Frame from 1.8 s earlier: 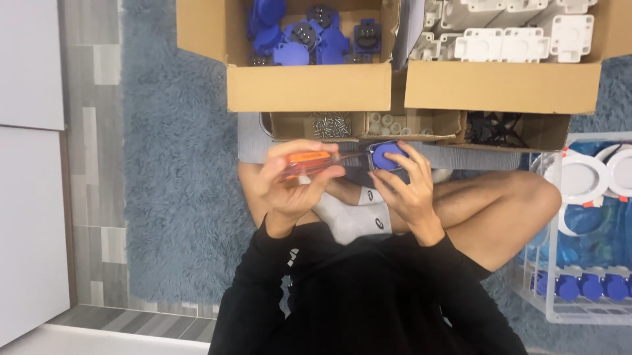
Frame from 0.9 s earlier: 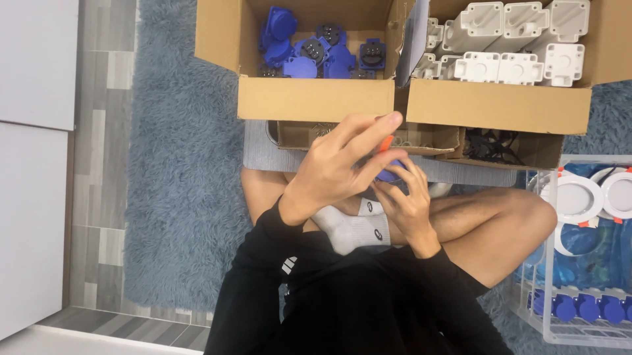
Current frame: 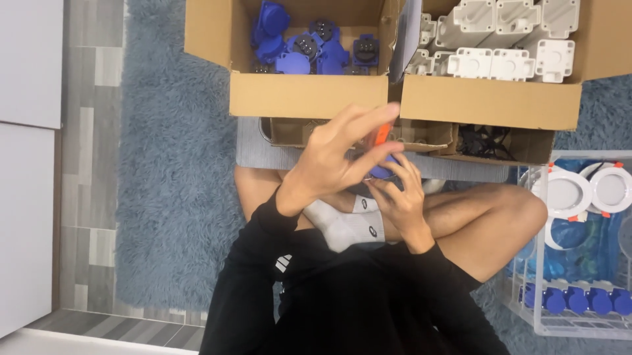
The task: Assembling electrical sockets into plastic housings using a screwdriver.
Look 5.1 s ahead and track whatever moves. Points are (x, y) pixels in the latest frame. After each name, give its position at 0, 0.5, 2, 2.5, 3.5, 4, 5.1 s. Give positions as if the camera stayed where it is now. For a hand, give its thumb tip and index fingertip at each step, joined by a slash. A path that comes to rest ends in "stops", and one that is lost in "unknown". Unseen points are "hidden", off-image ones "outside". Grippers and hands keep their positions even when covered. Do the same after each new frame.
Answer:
orange-handled screwdriver: (382, 134) (353, 140) (305, 156) (288, 191) (314, 154) (332, 151) (358, 154)
left hand: (395, 146)/(395, 108) (378, 144)/(358, 115) (329, 160)/(286, 136) (281, 201)/(218, 182) (329, 157)/(284, 140) (355, 153)/(322, 131) (359, 161)/(381, 130)
right hand: (366, 176)/(373, 180) (367, 177)/(376, 182) (365, 184)/(378, 184) (383, 181)/(383, 173) (369, 174)/(371, 176) stops

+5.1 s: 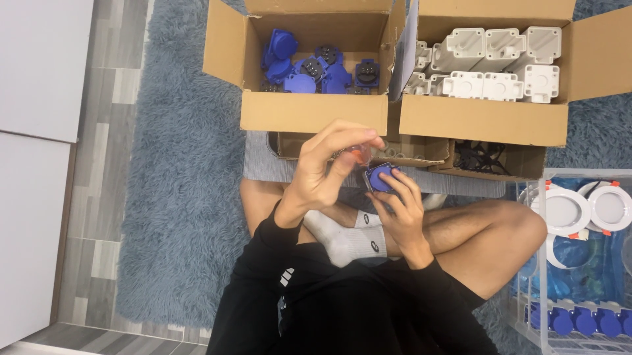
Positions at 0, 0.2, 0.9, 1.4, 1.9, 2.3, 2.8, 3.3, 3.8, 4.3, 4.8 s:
orange-handled screwdriver: (358, 155) (354, 153) (366, 157) (365, 153) (371, 154) (373, 158) (374, 163) stops
left hand: (359, 161)/(378, 135) (371, 163)/(373, 135) (373, 163)/(381, 135) (380, 165)/(378, 130) (373, 159)/(383, 132) (374, 158)/(388, 132) (373, 167)/(389, 138) (385, 185)/(388, 142) (385, 168)/(392, 137) (376, 163)/(392, 138) (375, 164)/(393, 140)

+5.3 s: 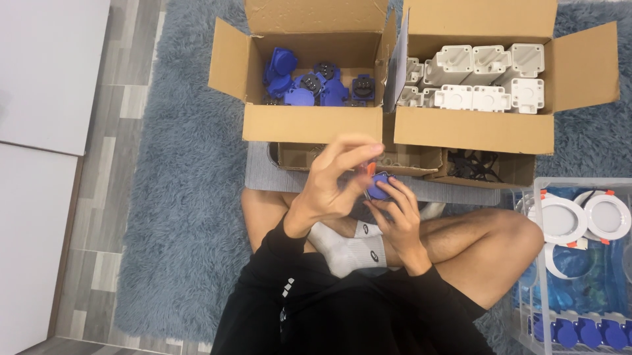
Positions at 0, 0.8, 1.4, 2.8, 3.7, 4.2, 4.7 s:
orange-handled screwdriver: (370, 167) (372, 166) (369, 163) (367, 255) (387, 233) (400, 218) (400, 218)
blue socket in white housing: (379, 186) (379, 187) (377, 187) (378, 187) (374, 241) (380, 236) (384, 241)
left hand: (372, 172)/(382, 146) (381, 173)/(387, 144) (374, 171)/(380, 138) (361, 242)/(373, 248) (373, 243)/(378, 218) (379, 255)/(380, 217) (381, 268)/(384, 226)
right hand: (366, 200)/(373, 200) (366, 200)/(373, 201) (366, 200)/(373, 201) (369, 198)/(391, 179) (371, 261)/(384, 223) (383, 246)/(387, 221) (388, 249)/(392, 217)

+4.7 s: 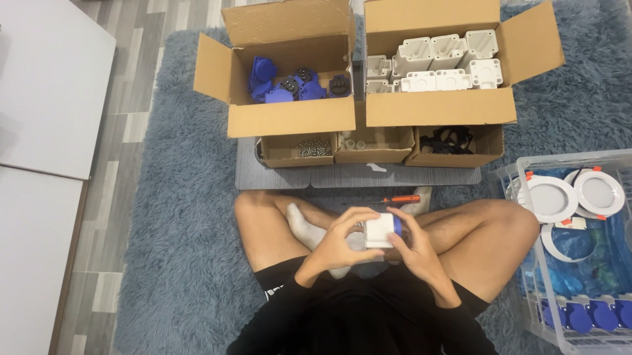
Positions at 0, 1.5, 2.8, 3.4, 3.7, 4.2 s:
blue socket in white housing: (382, 230) (381, 227) (378, 228) (378, 229) (380, 228) (490, 239)
left hand: (381, 254)/(379, 213) (371, 232)/(372, 209) (375, 242)/(369, 206) (376, 248)/(370, 212) (378, 244)/(373, 210) (392, 305)/(375, 276)
right hand: (387, 238)/(388, 209) (383, 241)/(387, 211) (381, 237)/(382, 215) (382, 235)/(381, 213) (381, 245)/(386, 209) (483, 254)/(510, 231)

